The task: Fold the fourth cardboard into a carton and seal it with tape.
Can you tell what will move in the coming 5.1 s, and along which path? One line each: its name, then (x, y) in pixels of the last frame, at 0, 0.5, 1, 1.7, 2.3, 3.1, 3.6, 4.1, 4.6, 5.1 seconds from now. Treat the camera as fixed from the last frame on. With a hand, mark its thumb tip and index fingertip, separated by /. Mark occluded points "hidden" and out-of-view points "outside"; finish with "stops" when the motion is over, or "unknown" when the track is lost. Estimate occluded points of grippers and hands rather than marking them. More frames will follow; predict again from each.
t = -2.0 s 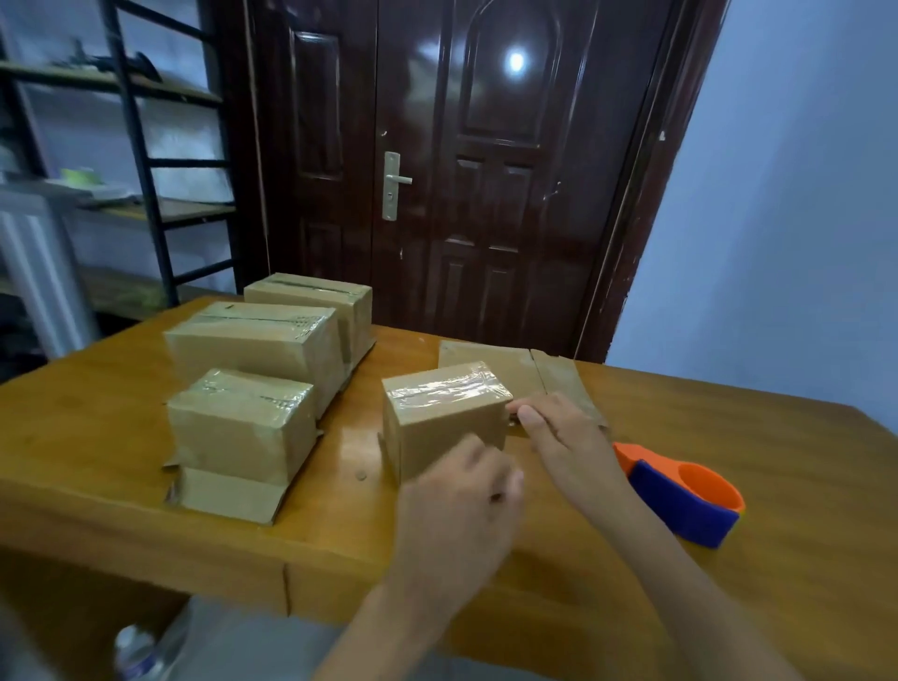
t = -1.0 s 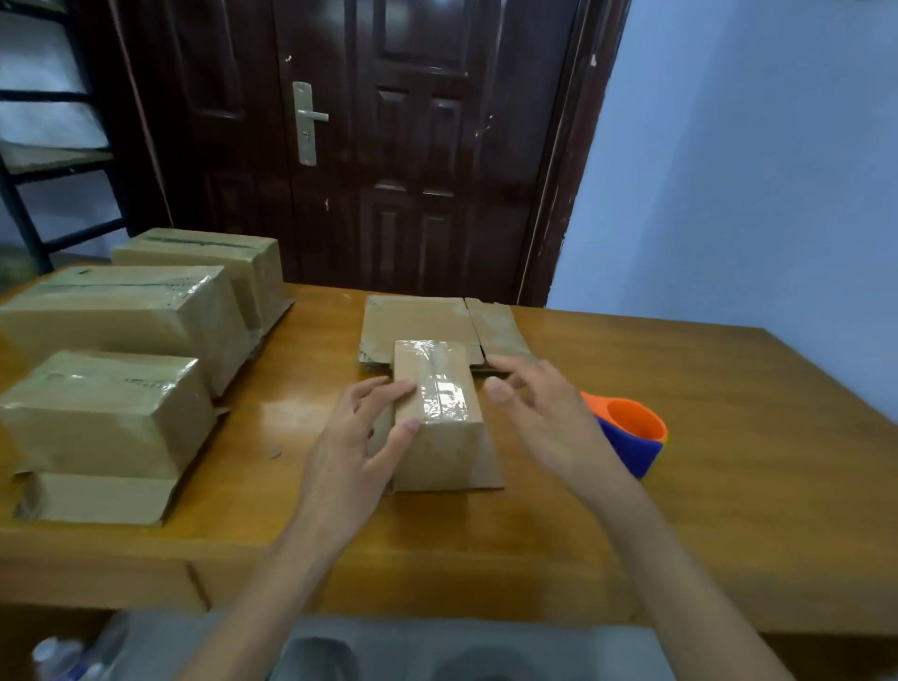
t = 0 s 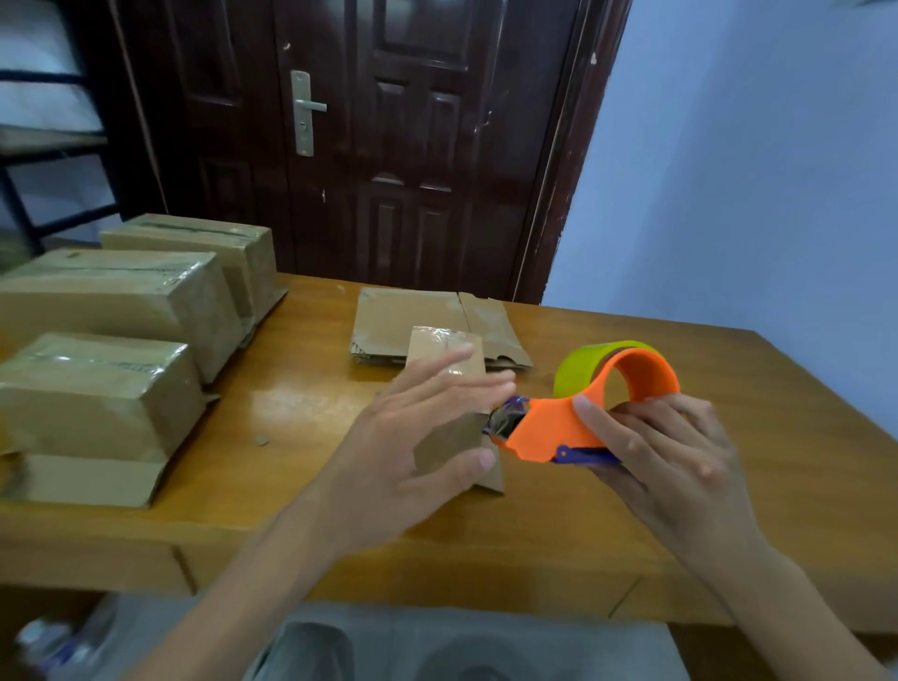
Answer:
small taped cardboard carton: (446, 393) (446, 393) (446, 393) (446, 393) (446, 393) (446, 393) (446, 393) (445, 395) (450, 394) (469, 392)
orange and blue tape dispenser: (586, 409) (564, 428) (533, 443) (514, 459) (554, 437) (573, 400) (585, 407) (555, 445) (550, 440) (571, 427)
left hand: (492, 438)/(504, 378) (474, 434)/(495, 411) (458, 428)/(493, 419) (442, 401)/(459, 403) (431, 402)/(436, 411) (386, 388)/(391, 393) (367, 385)/(374, 392) (399, 385)/(396, 419) (397, 388)/(416, 390) (454, 397)/(475, 380)
right hand: (588, 440)/(592, 390) (558, 474)/(575, 405) (547, 490)/(568, 406) (532, 506)/(531, 408) (566, 426)/(543, 393) (569, 372)/(549, 377) (587, 380)/(565, 383) (557, 427)/(540, 423) (551, 419)/(537, 421) (562, 400)/(557, 401)

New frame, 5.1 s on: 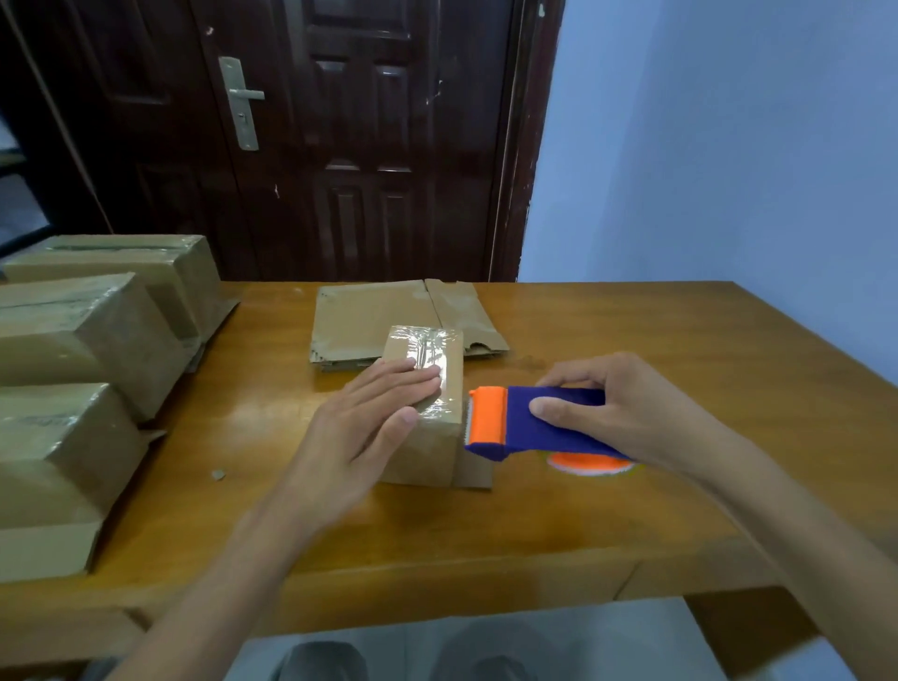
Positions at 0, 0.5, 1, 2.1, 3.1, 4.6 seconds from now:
small taped cardboard carton: (425, 406) (430, 406) (426, 422) (427, 421) (426, 425) (147, 406)
orange and blue tape dispenser: (547, 425) (551, 385) (562, 415) stops
left hand: (419, 404)/(441, 381) (400, 384)/(441, 378) (407, 400)/(421, 383) (411, 419)/(416, 394) (403, 429)/(417, 391) (258, 373)/(265, 345)
right hand: (536, 393)/(532, 393) (534, 397)/(552, 364) (499, 386)/(470, 363) (475, 412)/(460, 384) (464, 419)/(453, 391) (300, 380)/(309, 319)

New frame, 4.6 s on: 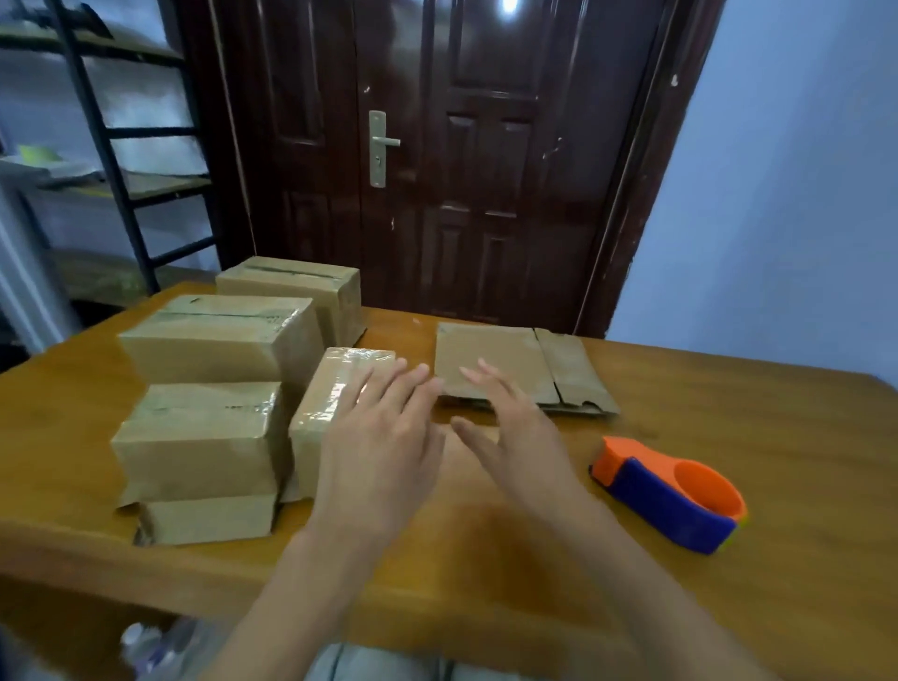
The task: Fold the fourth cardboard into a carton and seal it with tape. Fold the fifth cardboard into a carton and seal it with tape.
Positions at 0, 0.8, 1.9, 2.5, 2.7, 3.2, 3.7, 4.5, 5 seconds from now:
larger brown cardboard carton: (519, 366) (516, 343) (535, 454) (573, 472) (566, 474) (558, 477) (550, 476) (539, 482) (528, 504)
left hand: (428, 407)/(429, 381) (492, 421)/(494, 390) (504, 346)/(486, 291) (514, 330)/(541, 319) (517, 328)/(543, 314) (520, 337)/(546, 328) (545, 363)/(543, 349) (558, 476)/(532, 466) (519, 482)/(518, 453)
right hand: (449, 416)/(461, 362) (562, 349)/(569, 356) (613, 382)/(601, 407) (618, 473)/(598, 480) (595, 469)/(605, 480) (562, 470)/(569, 385) (562, 442)/(583, 369) (541, 412)/(538, 442) (539, 423)/(503, 407)

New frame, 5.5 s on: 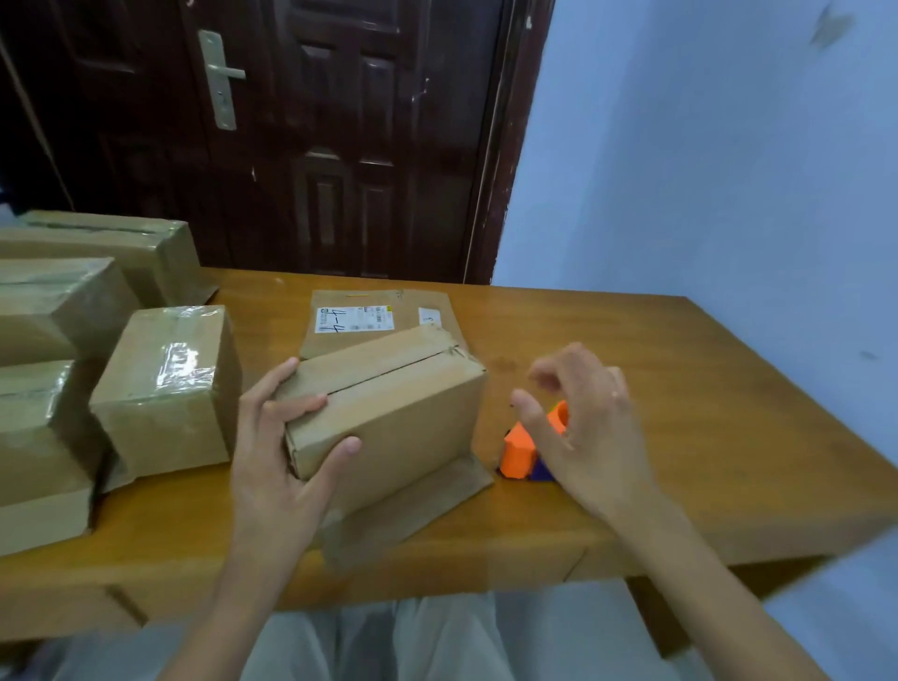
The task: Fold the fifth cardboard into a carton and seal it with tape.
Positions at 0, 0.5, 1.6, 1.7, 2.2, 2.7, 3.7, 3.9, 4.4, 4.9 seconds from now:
orange and blue tape dispenser: (536, 449) (656, 370) (401, 341) (399, 347) (411, 348) (415, 349) (415, 348) (409, 349) (407, 345) (435, 337)
larger brown cardboard carton: (389, 424) (434, 434) (420, 430) stops
left hand: (357, 434)/(326, 398) (398, 440)/(373, 397) (335, 358)/(369, 358) (312, 341)/(366, 353) (328, 337)/(348, 350) (316, 337)/(351, 348) (344, 379)/(357, 388) (356, 397)/(364, 409) (377, 401)/(384, 412) (397, 401)/(403, 413)
right hand: (517, 384)/(530, 379) (646, 398)/(665, 393) (382, 295)/(437, 324) (370, 301)/(425, 332) (382, 295)/(424, 334) (388, 298)/(425, 333) (390, 295)/(428, 336) (391, 298)/(431, 336) (406, 304)/(441, 342) (435, 291)/(484, 332)

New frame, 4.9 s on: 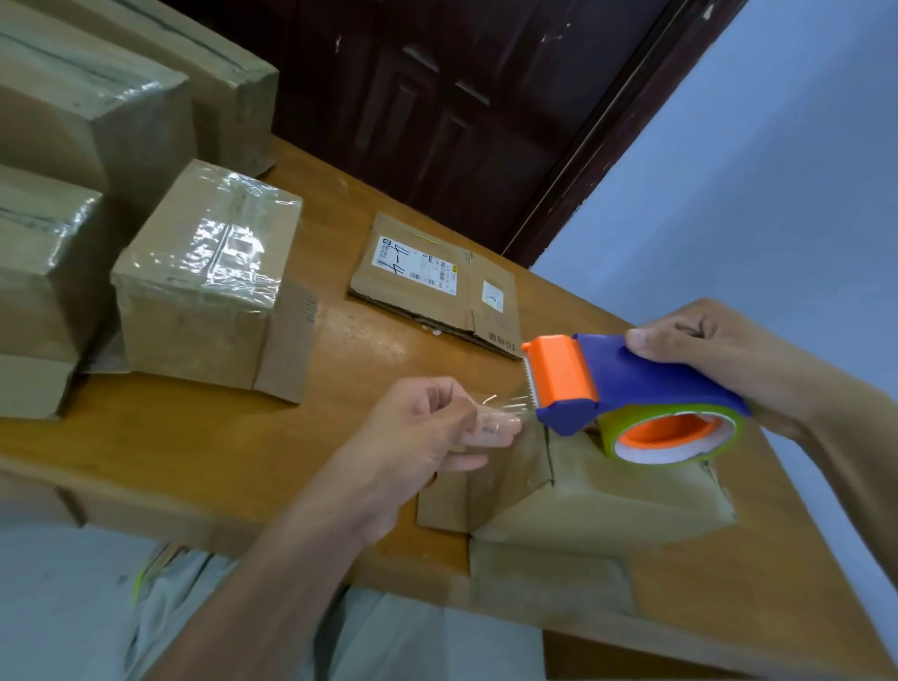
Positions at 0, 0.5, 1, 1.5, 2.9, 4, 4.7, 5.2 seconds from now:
orange and blue tape dispenser: (631, 395) (729, 412) (716, 425) (706, 426) (791, 473) (827, 477) (820, 528) (814, 557)
larger brown cardboard carton: (592, 484) (592, 484) (592, 484) (636, 479) (717, 530) (633, 472) (613, 486) (602, 494)
left hand: (479, 408)/(483, 426) (519, 414)/(527, 442) (519, 443)/(531, 474) (553, 435)/(532, 487) (592, 474)/(588, 402) (494, 393)/(486, 361) unknown
right hand: (642, 328)/(641, 387) (697, 352)/(736, 409) (689, 374)/(721, 426) (675, 371)/(709, 424) (703, 389)/(715, 439) (792, 427)/(762, 471) (773, 479)/(786, 531) (731, 481)/(753, 536)

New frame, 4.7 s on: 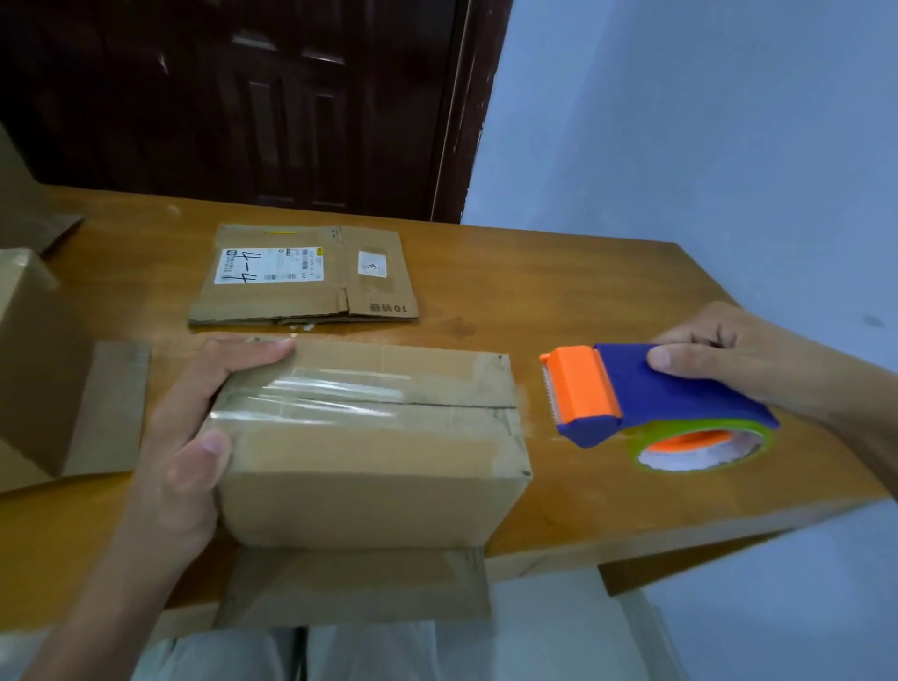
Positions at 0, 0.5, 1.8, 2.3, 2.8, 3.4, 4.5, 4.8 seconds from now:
orange and blue tape dispenser: (655, 400) (690, 449) (783, 504) (692, 422) (646, 498) stops
larger brown cardboard carton: (371, 449) (376, 453) (393, 472) (386, 465) (396, 465) (374, 460) (394, 448) (382, 448)
right hand: (646, 352)/(679, 403) (609, 371)/(655, 420) (600, 390)/(638, 437) (540, 358)/(604, 377) (579, 373)/(563, 343) (342, 382)/(489, 274) (408, 354)/(497, 325) (447, 348)/(461, 358)

